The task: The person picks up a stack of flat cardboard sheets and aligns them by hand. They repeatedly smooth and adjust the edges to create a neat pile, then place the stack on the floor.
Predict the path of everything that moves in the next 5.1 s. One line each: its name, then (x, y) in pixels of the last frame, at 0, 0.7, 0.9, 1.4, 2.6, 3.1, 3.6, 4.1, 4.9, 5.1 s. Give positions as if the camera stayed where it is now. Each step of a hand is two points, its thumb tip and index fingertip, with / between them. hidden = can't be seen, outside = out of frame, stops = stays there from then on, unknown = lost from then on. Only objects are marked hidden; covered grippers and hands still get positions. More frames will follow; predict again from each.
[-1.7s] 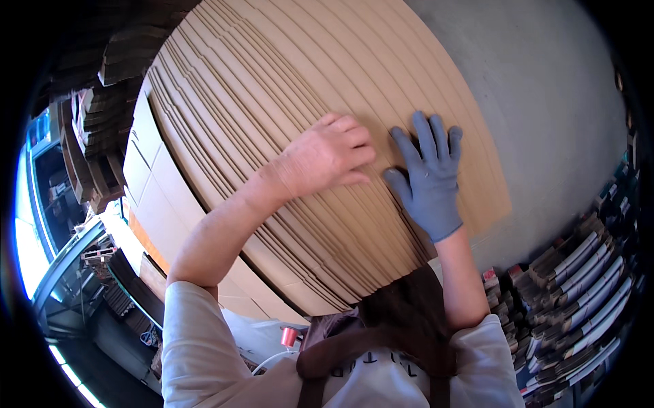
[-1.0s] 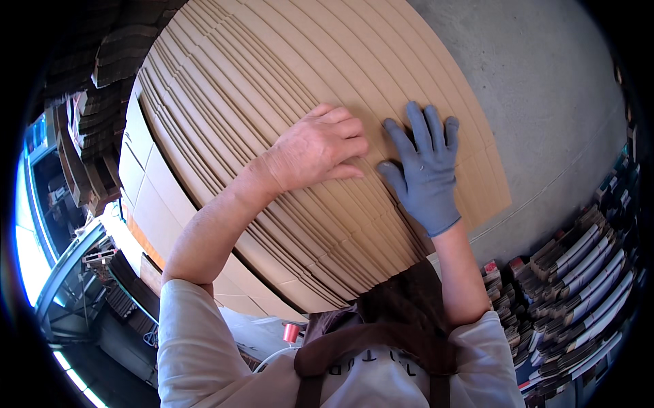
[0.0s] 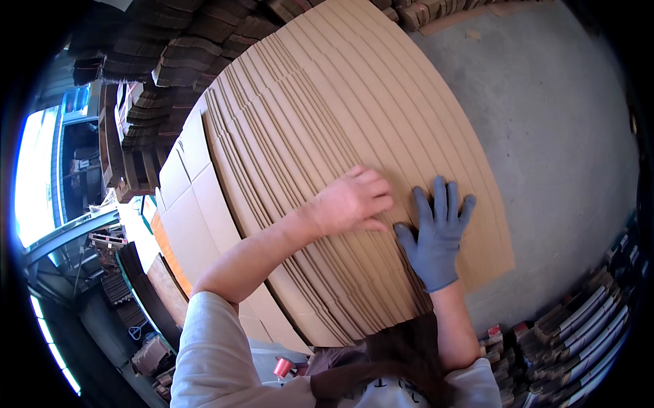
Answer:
fanned stack of flat brown cardboard sheets: (358, 171) (358, 170) (357, 168) (357, 171) (357, 175) (368, 173) (349, 162) (366, 171) (351, 167) (350, 158)
left hand: (382, 234)/(382, 209) (374, 224)/(372, 199) (373, 225)/(372, 200) (372, 226)/(373, 202) (374, 224)/(374, 199) (342, 281)/(335, 262) (292, 333)/(279, 318) (293, 305)/(285, 293) (382, 217)/(387, 200) (383, 216)/(382, 202)
right hand: (402, 226)/(419, 192) (399, 222)/(414, 185) (401, 221)/(416, 184) (405, 221)/(420, 183) (408, 216)/(422, 179) (438, 173)/(452, 137) (490, 233)/(498, 205) (452, 226)/(467, 201) (395, 202)/(406, 171) (396, 204)/(406, 172)

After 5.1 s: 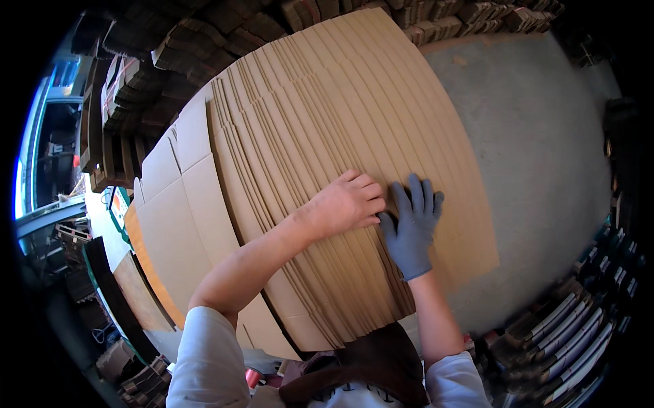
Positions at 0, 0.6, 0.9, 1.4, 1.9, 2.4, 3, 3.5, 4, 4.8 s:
fanned stack of flat brown cardboard sheets: (345, 168) (351, 170) (358, 173) (351, 169) (352, 168) (350, 166) (350, 166) (369, 176) (374, 186) (373, 191)
left hand: (374, 224)/(374, 210) (371, 227)/(372, 207) (368, 226)/(373, 203) (369, 227)/(371, 206) (368, 224)/(370, 205) (365, 226)/(368, 204) (364, 228)/(368, 206) (358, 223)/(364, 202) (377, 260)/(383, 246) (378, 261)/(382, 248)
right hand: (384, 214)/(396, 185) (382, 217)/(396, 187) (383, 215)/(396, 186) (384, 213)/(397, 184) (384, 211)/(397, 181) (386, 211)/(400, 182) (388, 209)/(404, 180) (410, 241)/(430, 213) (396, 245)/(412, 216) unknown

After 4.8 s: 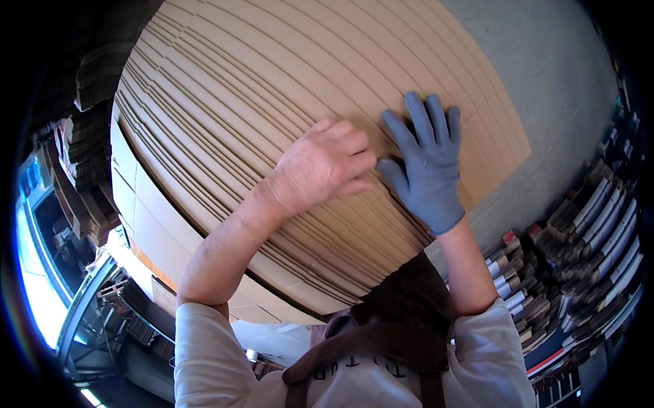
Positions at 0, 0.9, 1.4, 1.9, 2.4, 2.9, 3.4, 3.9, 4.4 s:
fanned stack of flat brown cardboard sheets: (319, 102) (302, 92) (301, 93) (308, 98) (296, 92) (280, 93) (274, 95) stops
left hand: (362, 188)/(358, 171) (363, 193)/(362, 173) (365, 193)/(359, 172) (358, 185)/(359, 162) (309, 151)/(297, 119) (314, 155)/(303, 122) (316, 155)/(305, 122) (313, 160)/(306, 126) (312, 163)/(305, 130)

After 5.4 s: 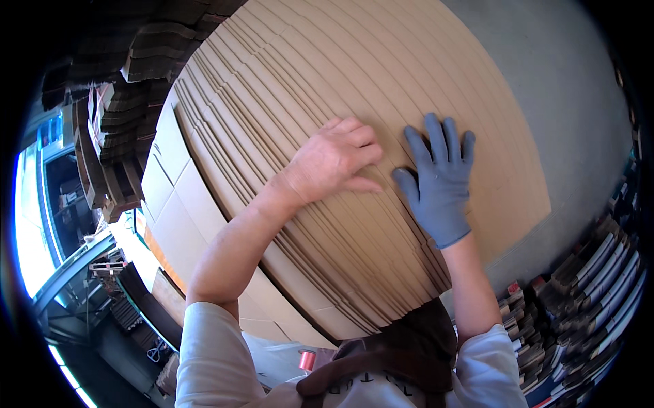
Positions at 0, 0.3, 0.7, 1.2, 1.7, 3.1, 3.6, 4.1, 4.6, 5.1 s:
fanned stack of flat brown cardboard sheets: (358, 131) (355, 129) (353, 128) (352, 130) (376, 140) (346, 133) (352, 133) (364, 153) (351, 144) (350, 144)
left hand: (373, 193)/(369, 163) (372, 193)/(369, 165) (371, 195)/(368, 166) (370, 196)/(367, 167) (365, 193)/(362, 163) (371, 197)/(363, 180) (367, 198)/(363, 181) (362, 191)/(354, 175) stops
right hand: (399, 172)/(410, 132) (399, 173)/(410, 134) (400, 174)/(410, 133) (397, 174)/(409, 133) (471, 172)/(485, 145) (397, 195)/(409, 156) (397, 196)/(407, 158) (418, 186)/(428, 151) (393, 195)/(410, 154) (392, 194)/(411, 153)

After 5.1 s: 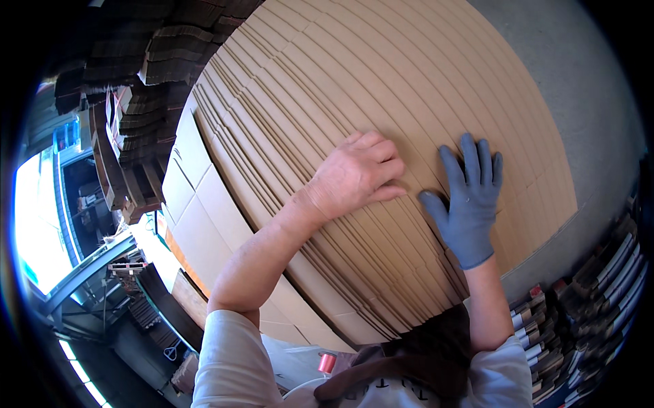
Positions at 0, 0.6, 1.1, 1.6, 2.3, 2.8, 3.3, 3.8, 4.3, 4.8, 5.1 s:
fanned stack of flat brown cardboard sheets: (383, 141) (384, 139) (396, 136) (394, 141) (384, 138) (381, 138) (395, 147) (373, 143) (374, 139) (375, 140) (381, 144)
left hand: (397, 194)/(389, 177) (396, 195)/(388, 178) (393, 193)/(387, 176) (392, 192)/(385, 175) (397, 196)/(387, 178) (396, 196)/(387, 180) (391, 192)/(385, 174) (390, 191)/(384, 180) (390, 194)/(383, 184) (388, 197)/(382, 188) (386, 196)/(377, 186)
right hand: (426, 192)/(445, 149) (426, 193)/(444, 150) (426, 191)/(444, 151) (413, 199)/(437, 154) (417, 194)/(437, 157) (416, 196)/(437, 157) (435, 195)/(452, 160) (414, 198)/(427, 161) unknown

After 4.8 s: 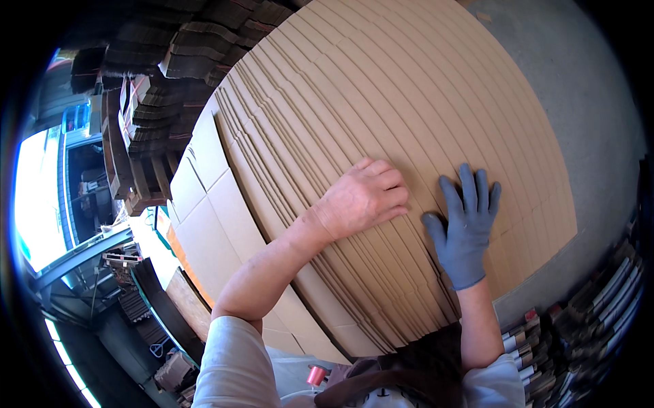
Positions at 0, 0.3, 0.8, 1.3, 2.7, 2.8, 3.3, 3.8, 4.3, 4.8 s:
fanned stack of flat brown cardboard sheets: (393, 158) (399, 162) (400, 165) (389, 162) (389, 160) (391, 160) (405, 169) (418, 179) (413, 178) (420, 195)
left hand: (402, 213)/(397, 204) (400, 212)/(393, 202) (399, 211)/(394, 201) (398, 216)/(394, 207) (397, 217)/(391, 207) (398, 216)/(392, 205) (395, 215)/(385, 203) (391, 215)/(381, 202) (388, 219)/(388, 202) (385, 215)/(383, 201)
right hand: (428, 215)/(445, 181) (427, 214)/(443, 181) (414, 222)/(436, 181) (416, 222)/(438, 181) (424, 216)/(446, 176) (426, 214)/(448, 175) (436, 205)/(446, 175) (439, 293)/(446, 287) (434, 294)/(440, 289) (444, 293)/(453, 291)

